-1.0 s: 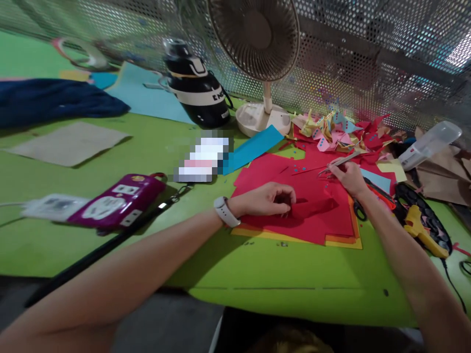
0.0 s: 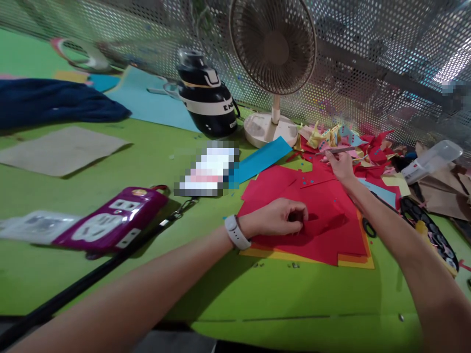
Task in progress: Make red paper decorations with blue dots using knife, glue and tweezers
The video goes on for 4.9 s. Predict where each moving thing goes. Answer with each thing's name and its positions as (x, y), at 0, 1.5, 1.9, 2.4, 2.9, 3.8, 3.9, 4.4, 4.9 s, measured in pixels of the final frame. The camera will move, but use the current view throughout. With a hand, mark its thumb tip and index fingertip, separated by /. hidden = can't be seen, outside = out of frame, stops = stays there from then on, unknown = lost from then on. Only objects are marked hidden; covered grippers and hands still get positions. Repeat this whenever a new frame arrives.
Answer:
metal tweezers: (335, 151) (326, 161) (336, 168) (340, 181) (345, 184) (332, 178) (326, 180) (349, 181) (371, 210)
left hand: (298, 228)/(303, 228) (297, 230)/(303, 229) (296, 235)/(302, 235) (297, 237)/(303, 235) (297, 236)/(304, 234) (297, 236)/(303, 236) (298, 236)/(303, 237) (304, 241)/(307, 236) (304, 246)/(306, 241)
right hand: (323, 149)/(323, 153) (313, 164)/(313, 167) (322, 170)/(321, 173) (324, 183)/(323, 184) (332, 186)/(329, 186) (317, 180)/(318, 182) (309, 184)/(310, 185) (334, 182)/(333, 182) (358, 209)/(353, 203)

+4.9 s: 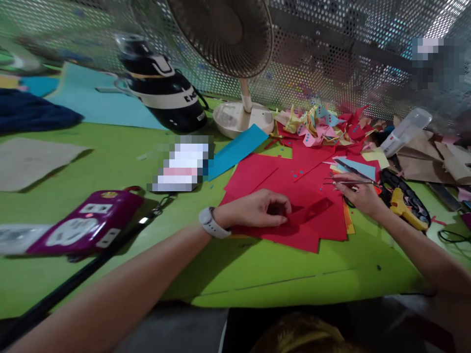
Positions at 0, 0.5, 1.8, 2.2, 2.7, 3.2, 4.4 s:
metal tweezers: (349, 182) (357, 199) hidden (364, 190) (357, 194) (358, 195) (329, 209)
folded red paper decoration: (312, 210) (312, 210) (312, 210) (284, 214) (273, 206) (266, 181) (313, 222)
red paper sheet: (280, 212) (278, 209) (279, 234) (288, 249) stops
left hand: (287, 223)/(289, 219) (276, 190)/(269, 162) (268, 252)/(279, 246) (265, 218)/(264, 217) (291, 226)/(284, 212) (264, 172)/(248, 174) (304, 232)/(296, 223)
right hand: (336, 183)/(332, 179) (357, 201)/(344, 194) (356, 212)/(363, 208) (362, 201)/(360, 194) (360, 198)/(350, 189) (347, 196)/(342, 189) (321, 221)/(321, 211)

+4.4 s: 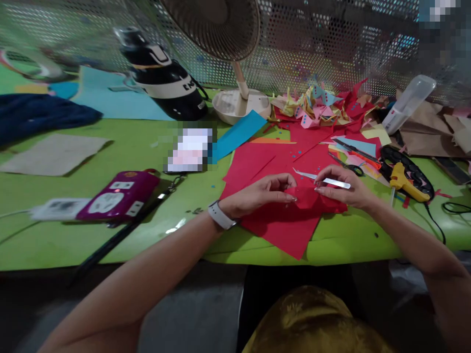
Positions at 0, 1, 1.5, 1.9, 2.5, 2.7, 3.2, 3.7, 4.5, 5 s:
metal tweezers: (324, 180) (346, 166) (348, 172) (346, 171) (347, 172) (353, 168) (352, 190) (352, 194) stops
folded red paper decoration: (311, 196) (318, 214) (321, 206) (321, 206) (322, 204) (320, 202) (317, 204) stops
left hand: (298, 200)/(292, 194) (308, 226)/(304, 227) (307, 220)/(303, 219) (309, 220)/(302, 220) (309, 216)/(302, 217) (308, 214)/(302, 215) (309, 209)/(303, 210) stops
right hand: (316, 191)/(316, 184) (325, 174)/(330, 177) (327, 176)/(328, 180) (325, 177)/(327, 180) (326, 175)/(328, 178) (334, 170)/(336, 173) (325, 195)/(326, 197) (325, 198)/(324, 199) stops

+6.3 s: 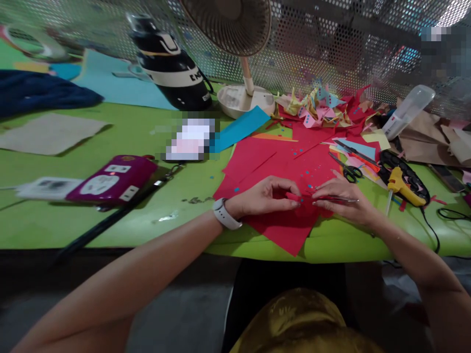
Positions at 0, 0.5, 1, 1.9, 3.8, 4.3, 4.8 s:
metal tweezers: (337, 199) (336, 203) (344, 193) (341, 180) (332, 192) (332, 192) hidden
folded red paper decoration: (309, 203) (309, 203) (307, 191) (277, 145) (290, 150) (295, 152) (295, 163)
yellow glue gun: (404, 187) (404, 187) (404, 187) (404, 187) (419, 176) (388, 159) (318, 175)
left hand: (302, 209)/(297, 205) (306, 207)/(298, 207) (299, 186)/(300, 173) (273, 147)/(266, 151) (286, 156)/(283, 155) (286, 158)/(286, 159) (292, 164)/(291, 166)
right hand: (315, 204)/(309, 203) (315, 207)/(309, 209) (319, 196)/(317, 196) (335, 183)/(326, 180) (408, 179)/(413, 182) (367, 159)/(367, 164) (307, 182)/(322, 185)

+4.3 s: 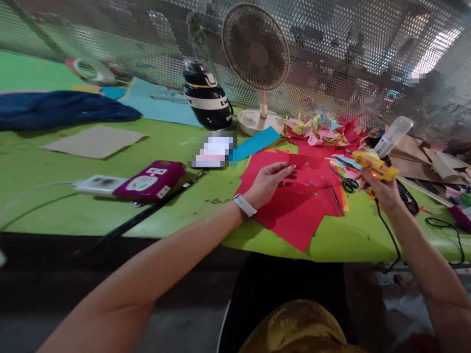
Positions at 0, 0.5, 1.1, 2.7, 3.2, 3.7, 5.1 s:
yellow glue gun: (375, 167) (324, 178) (323, 179) hidden hidden hidden (402, 200)
right hand: (361, 169)/(361, 175) (313, 187)/(324, 191) (311, 187)/(321, 191) unknown

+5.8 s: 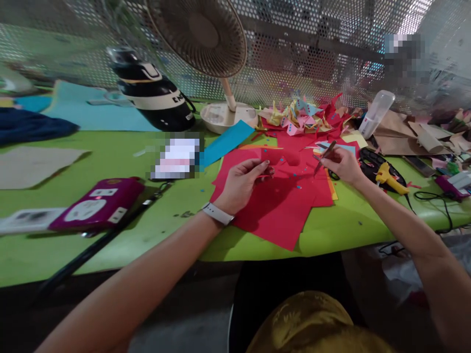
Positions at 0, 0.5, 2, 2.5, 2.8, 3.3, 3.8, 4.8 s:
metal tweezers: (325, 157) (326, 156) (324, 162) (325, 162) (325, 162) (325, 162) (325, 162) (324, 169)
folded red paper decoration: (281, 159) (282, 159) (284, 160) (284, 160) (284, 160) (284, 160) (284, 160) (297, 175)
left hand: (272, 164)/(267, 164) (272, 165)/(267, 164) (273, 166)/(269, 167) (274, 166)/(269, 167) (274, 166)/(269, 167) (274, 166)/(269, 167) (272, 166)/(267, 166) (289, 179)/(288, 183)
right hand: (320, 161)/(322, 158) (317, 157)/(316, 159) (314, 164)/(311, 167) (315, 163)/(313, 165) (315, 163)/(313, 165) (315, 163)/(313, 166) (315, 163)/(312, 166) (308, 170)/(304, 171)

